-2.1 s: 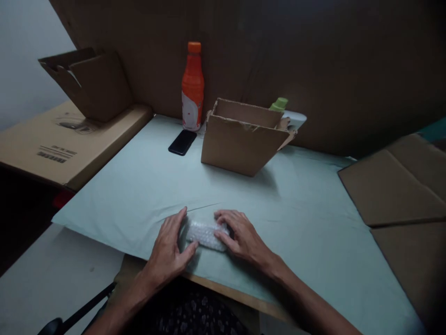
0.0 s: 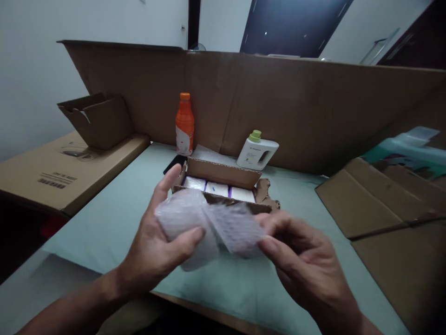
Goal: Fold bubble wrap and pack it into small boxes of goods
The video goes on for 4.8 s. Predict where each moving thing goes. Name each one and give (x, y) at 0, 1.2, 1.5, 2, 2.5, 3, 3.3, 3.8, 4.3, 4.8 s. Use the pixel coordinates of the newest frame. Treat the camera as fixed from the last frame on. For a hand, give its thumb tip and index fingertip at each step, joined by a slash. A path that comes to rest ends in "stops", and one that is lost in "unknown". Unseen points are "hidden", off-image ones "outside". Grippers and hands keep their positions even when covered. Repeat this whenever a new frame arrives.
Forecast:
cardboard box of white and purple packs: (223, 188) (223, 188) (223, 188) (223, 188) (223, 188) (223, 188) (223, 188) (223, 188) (223, 188) (235, 202)
bubble wrap sheet: (209, 226) (229, 268) (230, 277) (195, 273) (196, 283) (227, 179) (224, 170) (220, 187) stops
left hand: (203, 221)/(177, 168) (166, 265)/(177, 270) (143, 263)/(156, 262) (167, 270)/(173, 250) (160, 273)/(164, 275) (199, 175)/(204, 174) (207, 154)/(201, 159) (205, 170)/(207, 172) (198, 169)/(202, 161) (202, 215)/(196, 192)
right hand: (263, 233)/(265, 244) (289, 280)/(294, 275) (299, 287)/(307, 279) (181, 306)/(176, 288) (226, 282)/(226, 273) (251, 187)/(249, 185) (251, 175)/(259, 181) (239, 186)/(248, 188) (268, 188)/(262, 187) (255, 231)/(257, 223)

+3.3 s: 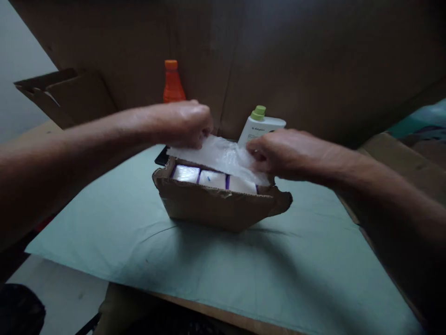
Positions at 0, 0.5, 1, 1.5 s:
cardboard box of white and purple packs: (216, 195) (216, 195) (216, 195) (231, 194)
bubble wrap sheet: (220, 156) (215, 178) stops
left hand: (197, 138)/(192, 144) (196, 158)/(198, 160) (182, 157)/(189, 146) (194, 210)/(189, 184)
right hand: (253, 161)/(262, 167) (237, 175)/(249, 178) (275, 177)/(266, 176) (256, 227)/(259, 215)

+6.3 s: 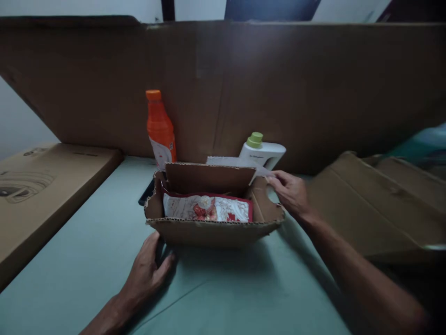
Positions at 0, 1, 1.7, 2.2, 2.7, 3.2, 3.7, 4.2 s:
cardboard box with a red and white pouch: (209, 208) (214, 204) (214, 197) stops
bubble wrap sheet: (227, 190) (327, 277) outside outside outside outside outside (192, 326)
left hand: (169, 251)/(167, 230) (183, 227)/(177, 209) outside/(170, 275) (178, 282)/(176, 238) unknown

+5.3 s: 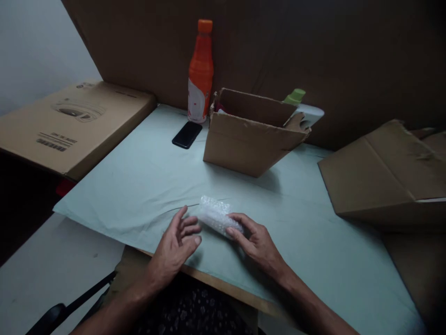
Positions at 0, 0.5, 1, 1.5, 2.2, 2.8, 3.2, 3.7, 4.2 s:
cardboard box with a red and white pouch: (251, 134) (251, 134) (254, 136) (241, 196) (238, 190) (258, 206) (216, 182) (318, 233) outside
bubble wrap sheet: (217, 217) (232, 230) (281, 219) (278, 175) (228, 196) (228, 196) (228, 196) (228, 196) hidden
left hand: (196, 230)/(186, 204) (217, 224)/(212, 190) (237, 134)/(245, 135) (193, 212)/(217, 209) (168, 204)/(158, 175) (205, 215)/(204, 199) (176, 204)/(170, 188) (239, 241)/(236, 206) (234, 259)/(248, 245)
right hand: (228, 227)/(223, 218) (243, 234)/(238, 227) (300, 230)/(296, 222) (288, 182)/(281, 171) (319, 218)/(314, 200) (274, 245)/(272, 228) (243, 233)/(265, 184) unknown

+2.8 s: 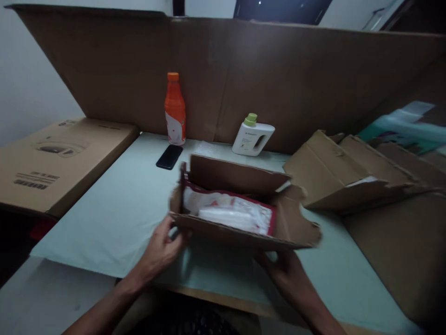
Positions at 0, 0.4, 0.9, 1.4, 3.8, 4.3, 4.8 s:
cardboard box with a red and white pouch: (236, 210) (198, 196) (285, 226) (411, 269) (386, 251) stops
bubble wrap sheet: (362, 181) (362, 181) (362, 181) (362, 181) hidden hidden (231, 140)
bubble wrap sheet: (224, 218) (224, 218) (224, 218) hidden (200, 151) (205, 141) (205, 141)
left hand: (191, 227)/(189, 213) (164, 221)/(157, 207) (224, 245)/(219, 214) (224, 265)/(234, 248) (204, 148)/(201, 152) (213, 184)/(210, 170) (210, 184)/(211, 171)
right hand: (252, 242)/(251, 228) (226, 237)/(238, 190) unknown

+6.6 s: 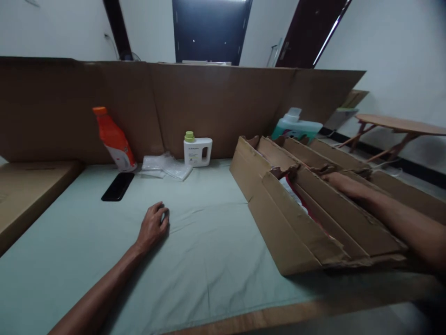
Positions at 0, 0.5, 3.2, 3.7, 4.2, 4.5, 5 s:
rolled bubble wrap: hidden (249, 157) (181, 164) stops
rolled bubble wrap: hidden hidden hidden hidden (209, 142) (171, 158) (171, 158)
left hand: (166, 216)/(169, 210) (166, 217)/(170, 211) (166, 216)/(170, 213) (165, 216)/(171, 213) (166, 216)/(172, 213) (166, 216)/(171, 213) (167, 222)/(167, 220)
right hand: (306, 172)/(314, 182) (261, 142)/(257, 143) unknown

